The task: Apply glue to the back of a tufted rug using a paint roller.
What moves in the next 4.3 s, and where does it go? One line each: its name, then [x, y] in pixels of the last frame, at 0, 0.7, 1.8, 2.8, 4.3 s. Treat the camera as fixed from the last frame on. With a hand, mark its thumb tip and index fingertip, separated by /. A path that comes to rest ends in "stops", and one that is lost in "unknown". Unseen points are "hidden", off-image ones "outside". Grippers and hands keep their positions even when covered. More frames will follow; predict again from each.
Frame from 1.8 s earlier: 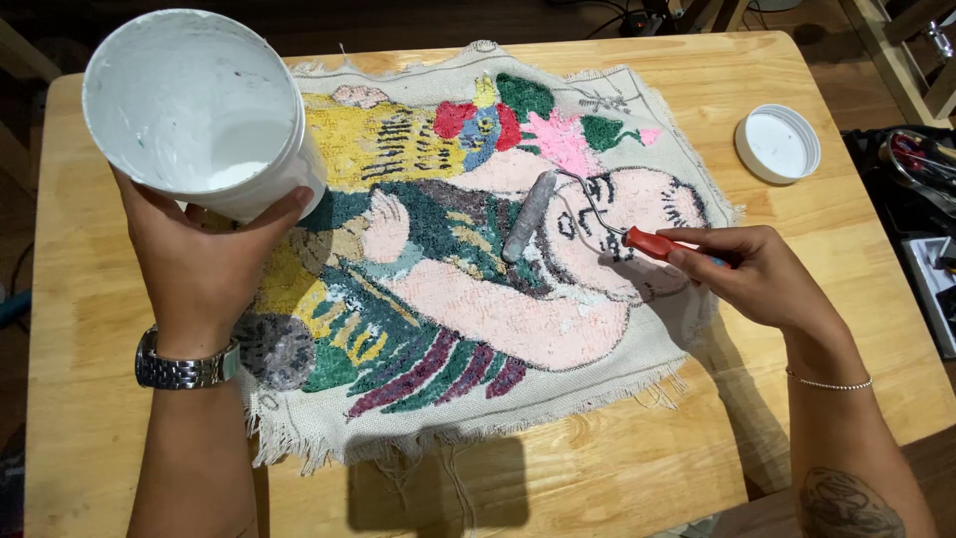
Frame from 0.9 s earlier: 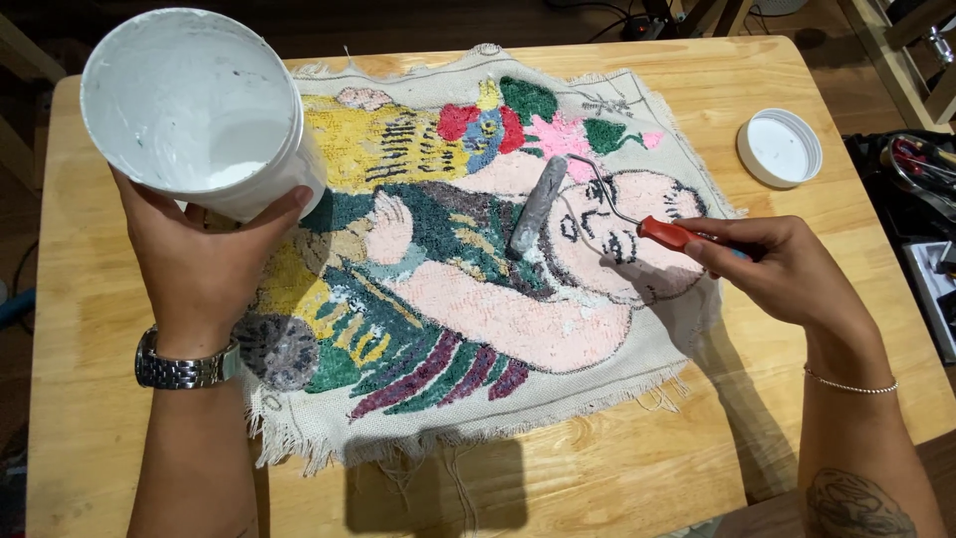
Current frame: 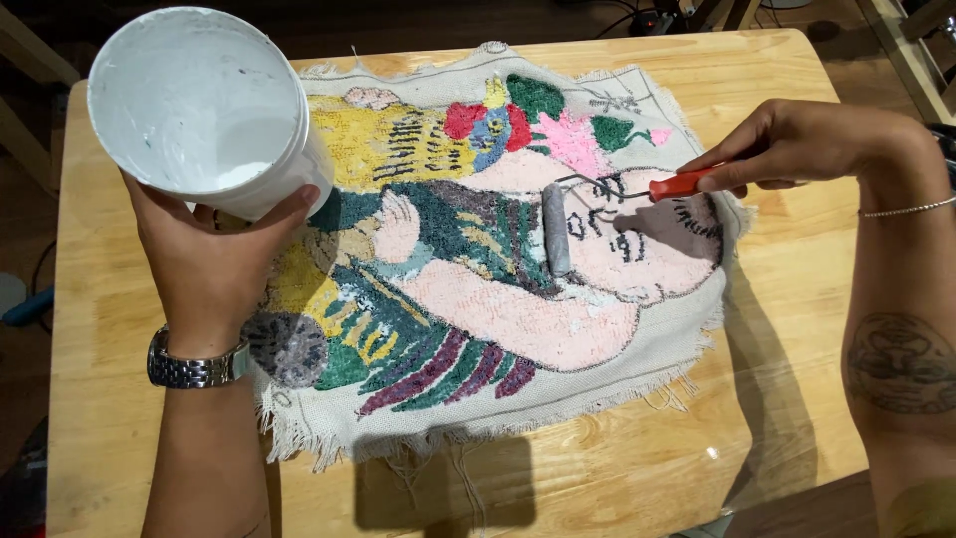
white plastic glue tub: [209, 117] [217, 119] [220, 118] [219, 115] [167, 108]
small paint roller with red handle: [657, 190] [637, 208] [694, 226] [671, 255] [502, 192]
left hand: [308, 212]/[165, 130] [310, 213]/[172, 132] [311, 217]/[174, 132] [311, 212]/[172, 123] [282, 199]/[116, 117]
right hand: [703, 187]/[700, 187] [682, 207]/[668, 196] [750, 223]/[743, 212] [722, 253]/[708, 239] [540, 199]/[529, 176]

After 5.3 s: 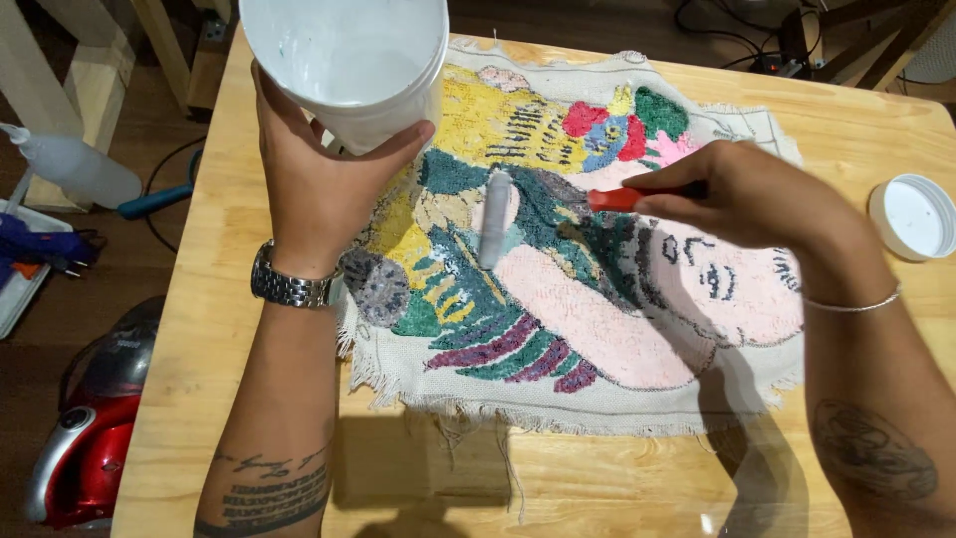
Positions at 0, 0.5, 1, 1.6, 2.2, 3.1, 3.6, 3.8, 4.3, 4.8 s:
white plastic glue tub: [348, 57] [363, 69] [361, 67] [359, 64] [345, 59] [345, 51] [345, 46] [343, 44] [449, 115] [496, 173]
small paint roller with red handle: [596, 200] [568, 219] [591, 223] [548, 236] [583, 232] [611, 237] [587, 241] [502, 246] [734, 154] [598, 216]
left hand: [428, 136]/[306, 46] [429, 132]/[302, 46] [431, 130]/[297, 46] [428, 131]/[297, 44] [423, 127]/[296, 40] [426, 124]/[296, 38] [427, 126]/[297, 37] [425, 129]/[297, 37] [463, 206]/[387, 60] [480, 234]/[452, 91]
right hand: [638, 212]/[629, 194] [610, 239]/[596, 210] [640, 234]/[623, 214] [598, 244]/[582, 231] [625, 241]/[611, 218] [646, 242]/[630, 226] [625, 251]/[605, 232] [549, 259]/[539, 242] [771, 186]/[762, 163] [667, 281]/[640, 220]

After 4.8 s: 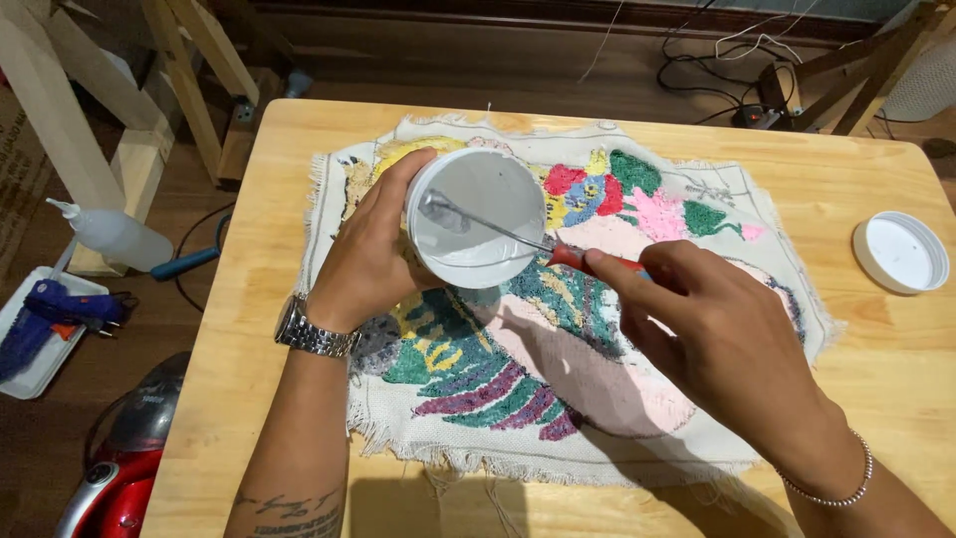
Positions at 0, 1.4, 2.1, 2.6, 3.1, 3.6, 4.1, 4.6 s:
white plastic glue tub: [474, 218] [452, 189] [442, 179] [388, 153] [377, 148] [363, 146] stops
small paint roller with red handle: [560, 253] [514, 255] [608, 246] [693, 282] [699, 282] [702, 237] [727, 228] [651, 230]
left hand: [464, 273]/[430, 152] [474, 241]/[387, 137] [467, 238]/[381, 139] [443, 218]/[325, 125] [437, 214]/[325, 133] [432, 220]/[312, 136] [432, 219]/[313, 137] [427, 217]/[307, 131]
right hand: [628, 309]/[594, 255] [576, 351]/[564, 271] [670, 324]/[647, 276] [731, 333]/[708, 317] [725, 324]/[725, 308] [720, 285]/[719, 252] [736, 278]/[741, 234] [675, 278]/[671, 235]

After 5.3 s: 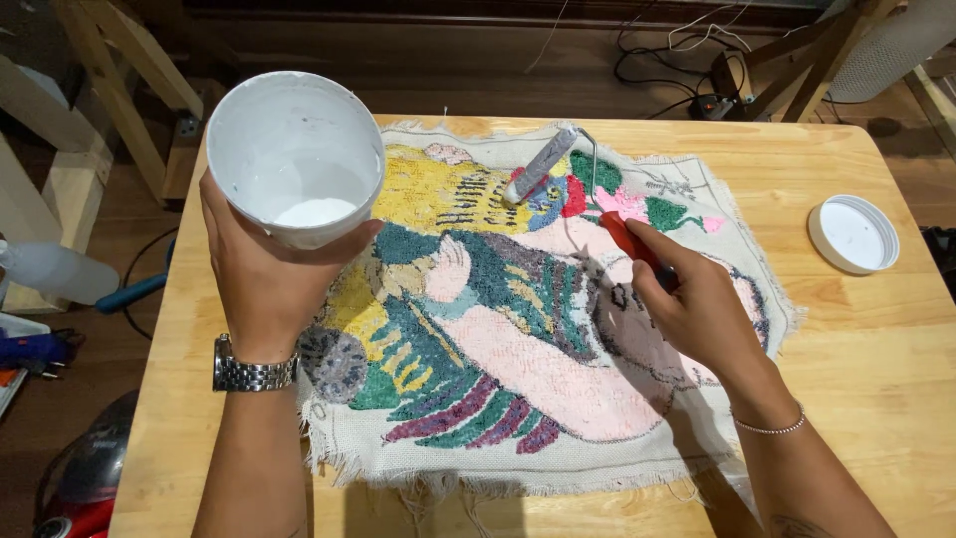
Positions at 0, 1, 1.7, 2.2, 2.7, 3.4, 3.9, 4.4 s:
white plastic glue tub: [296, 158] [291, 159] [283, 159] [275, 157] stops
small paint roller with red handle: [611, 221] [618, 224] [601, 215] [576, 214] [569, 192] [724, 221] [691, 223] [698, 223]
left hand: [381, 231]/[237, 146] [380, 231]/[233, 149] [372, 231]/[224, 152] [363, 231]/[224, 155] [362, 233]/[213, 154] [370, 232]/[225, 156] [366, 233]/[208, 152] [363, 237]/[214, 147]
right hand: [637, 268]/[631, 223] [645, 265]/[640, 223] [628, 260]/[622, 219] [605, 256]/[599, 217] [591, 235]/[587, 195] [737, 270]/[739, 230] [704, 271]/[707, 227] [716, 275]/[720, 228]

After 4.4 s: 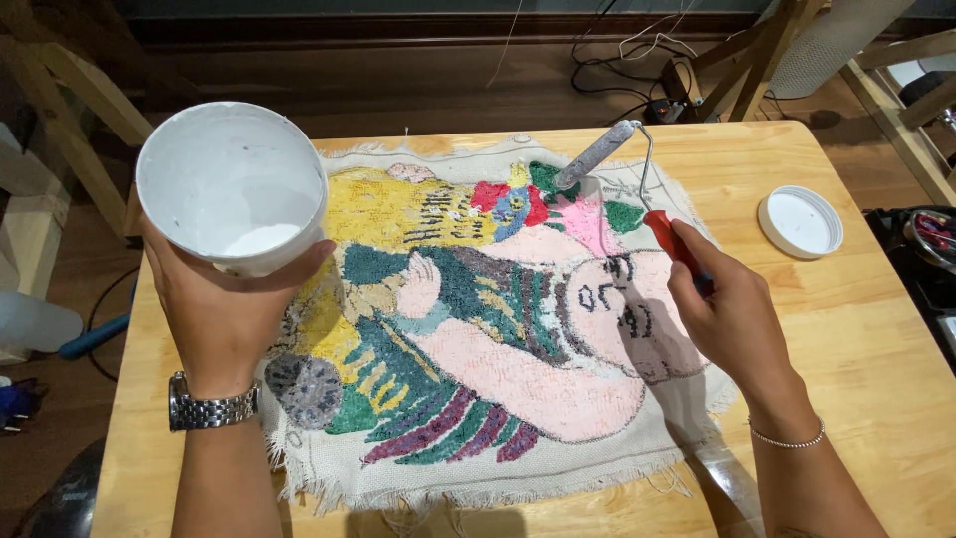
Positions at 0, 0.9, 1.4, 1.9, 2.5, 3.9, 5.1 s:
white plastic glue tub: [233, 188] [235, 186] [222, 175] [220, 171] [226, 167] [221, 168] [229, 182]
small paint roller with red handle: [656, 220] [654, 240] [588, 281] [647, 255] [632, 255] [651, 277] [584, 320]
left hand: [332, 257]/[174, 178] [332, 263]/[174, 180] [325, 244]/[167, 176] [323, 243]/[168, 175] [324, 247]/[168, 171] [319, 249]/[162, 174] [320, 235]/[145, 178]
right hand: [676, 267]/[677, 223] [678, 285]/[671, 247] [628, 305]/[610, 278] [685, 274]/[672, 254] [668, 275]/[656, 256] [695, 294]/[676, 278] [626, 331]/[603, 315]

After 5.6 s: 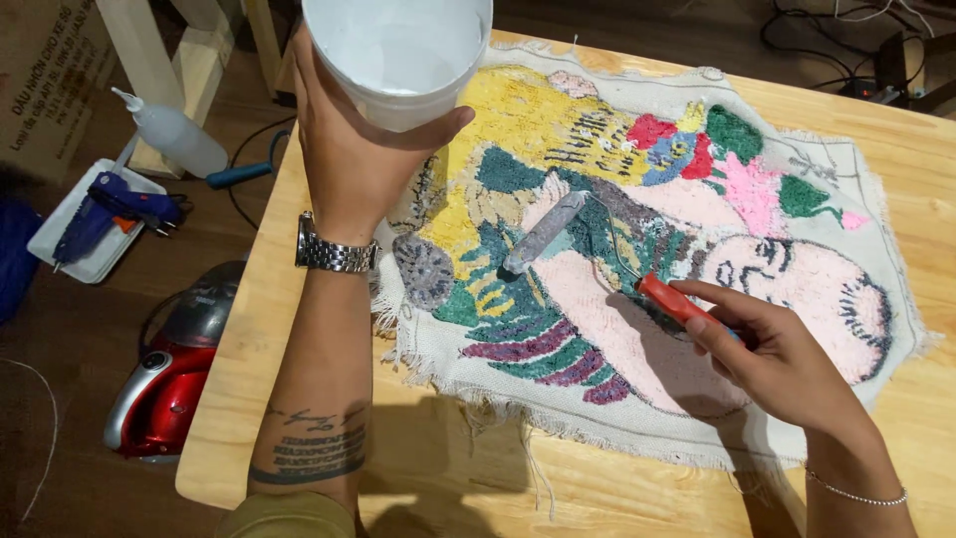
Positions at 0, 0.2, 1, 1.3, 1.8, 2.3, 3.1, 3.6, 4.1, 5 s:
white plastic glue tub: [397, 45] [363, 32] [292, 12] [293, 6] [291, 2] [288, 7] [288, 10] [289, 9] [290, 8] [299, 10]
small paint roller with red handle: [650, 285] [635, 268] [651, 206] [642, 201] [597, 146] [560, 146] [562, 142] [600, 150] [598, 158] [613, 195]
left hand: [471, 121]/[327, 14] [439, 119]/[296, 14] [396, 100]/[232, 16] [399, 103]/[230, 11] [399, 101]/[219, 11] [400, 100]/[224, 13] [397, 106]/[227, 18] [400, 102]/[224, 17] [395, 108]/[223, 16] [404, 102]/[229, 19]
right hand: [689, 322]/[677, 288] [681, 314]/[663, 271] [674, 266]/[661, 220] [672, 259]/[659, 215] [618, 203]/[611, 158] [581, 192]/[573, 146] [582, 190]/[576, 150] [619, 203]/[617, 156] [616, 209]/[613, 164] [640, 246]/[634, 199]

